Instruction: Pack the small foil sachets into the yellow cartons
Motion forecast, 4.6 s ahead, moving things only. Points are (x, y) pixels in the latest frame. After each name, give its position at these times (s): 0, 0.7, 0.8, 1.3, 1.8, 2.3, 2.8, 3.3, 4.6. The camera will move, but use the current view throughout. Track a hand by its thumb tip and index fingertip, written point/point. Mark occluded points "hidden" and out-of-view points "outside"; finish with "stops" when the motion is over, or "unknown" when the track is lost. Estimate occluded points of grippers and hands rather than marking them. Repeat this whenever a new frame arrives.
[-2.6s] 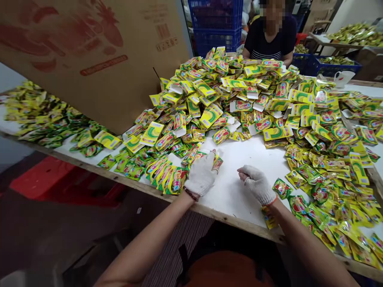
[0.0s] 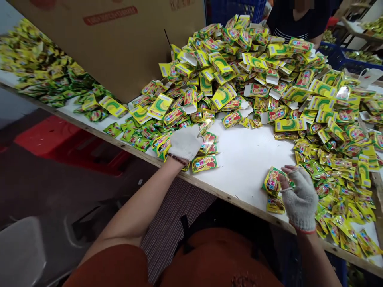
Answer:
yellow-green carton: (203, 128) (243, 182) (242, 184) (242, 186) (245, 186) (282, 188) (286, 187) (290, 186) (290, 186)
yellow-green carton: (208, 143) (208, 143) (208, 143) (208, 143) (208, 143) (209, 141) (220, 143) (239, 183) (248, 187)
left hand: (199, 135)/(196, 135) (242, 176)/(240, 167) (242, 176)/(242, 172) (244, 173)/(242, 175) unknown
right hand: (281, 176)/(279, 171) (249, 182)/(251, 172) (251, 181)/(250, 176) (250, 177)/(246, 178) (249, 183)/(243, 180) (281, 174)/(274, 174) (265, 175)/(264, 168) (249, 177)/(249, 171) (262, 179)/(257, 177)

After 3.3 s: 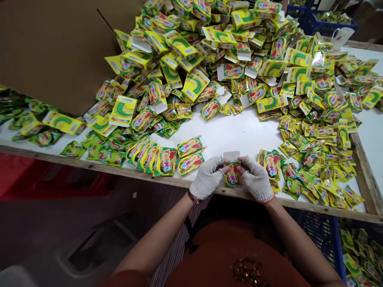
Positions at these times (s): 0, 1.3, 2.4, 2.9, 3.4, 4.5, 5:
yellow-green carton: (232, 173) (241, 175) (263, 157) stops
yellow-green carton: (190, 146) (190, 146) (196, 145) (220, 159) (244, 174) stops
left hand: (230, 166)/(229, 162) (245, 172)/(241, 158) (195, 146)/(196, 143) unknown
right hand: (239, 166)/(238, 160) (252, 165)/(247, 164) unknown

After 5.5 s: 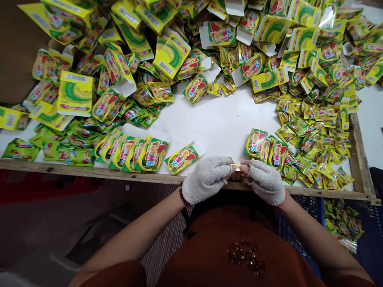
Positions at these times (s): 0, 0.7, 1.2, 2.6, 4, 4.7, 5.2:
yellow-green carton: (238, 171) (245, 143) stops
yellow-green carton: (183, 159) (209, 158) (229, 169) (258, 151) hidden hidden hidden
yellow-green carton: (153, 154) (153, 154) (153, 154) (136, 150) (224, 170) (228, 169) (278, 141)
yellow-green carton: (138, 154) (138, 154) (138, 154) (138, 154) (138, 154) (138, 154) (161, 148)
left hand: (229, 173)/(239, 171) (210, 156)/(205, 152) (224, 161)/(222, 159) (175, 149)/(168, 142) (223, 156)/(223, 158) (213, 160)/(215, 154) (173, 150)/(164, 148)
right hand: (246, 174)/(235, 168) (247, 165)/(244, 158) (237, 163)/(234, 161) (269, 143)/(265, 137) (232, 159)/(227, 160) (242, 162)/(234, 160) (261, 155)/(256, 152)

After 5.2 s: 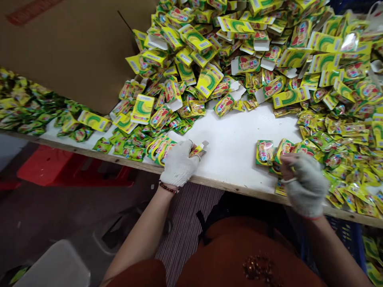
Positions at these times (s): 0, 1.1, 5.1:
yellow-green carton: (299, 151) (303, 160) hidden
yellow-green carton: (197, 151) (249, 176) hidden
yellow-green carton: (171, 153) (171, 153) (246, 158)
left hand: (203, 153)/(196, 151) (246, 163)/(244, 164) unknown
right hand: (282, 164)/(278, 160) (254, 166)/(250, 167) (244, 170)/(245, 154)

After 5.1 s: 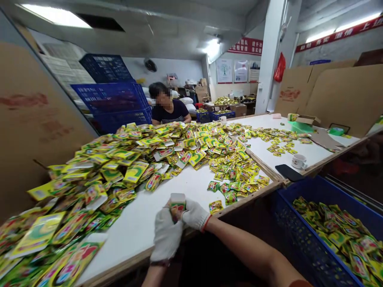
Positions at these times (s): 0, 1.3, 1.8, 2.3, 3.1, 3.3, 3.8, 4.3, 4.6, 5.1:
yellow-green carton: (178, 207) (187, 215) (186, 215) (186, 218) (208, 195) stops
yellow-green carton: (80, 261) (80, 261) (80, 261) (80, 261) (97, 246) (101, 242) (171, 218) (166, 217) (162, 218) (162, 219)
right hand: (174, 216)/(173, 204) (190, 208)/(187, 205) (187, 205)/(185, 207) (187, 210)/(184, 213) (204, 189)/(206, 188) (189, 207)/(189, 203) (183, 209)/(182, 205) (178, 207)/(178, 211) (176, 208)/(177, 210) (185, 210)/(180, 212)

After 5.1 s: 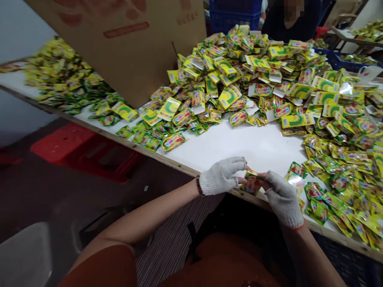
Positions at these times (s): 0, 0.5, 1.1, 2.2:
yellow-green carton: (252, 183) (291, 168) stops
yellow-green carton: (174, 142) (187, 152) (255, 171) (258, 180)
left hand: (243, 176)/(246, 169) (194, 148)/(185, 142) (249, 167)/(245, 159) (255, 171)/(254, 174)
right hand: (265, 181)/(258, 177) (278, 176)/(279, 166) (259, 176)/(266, 167) (260, 179)/(254, 173)

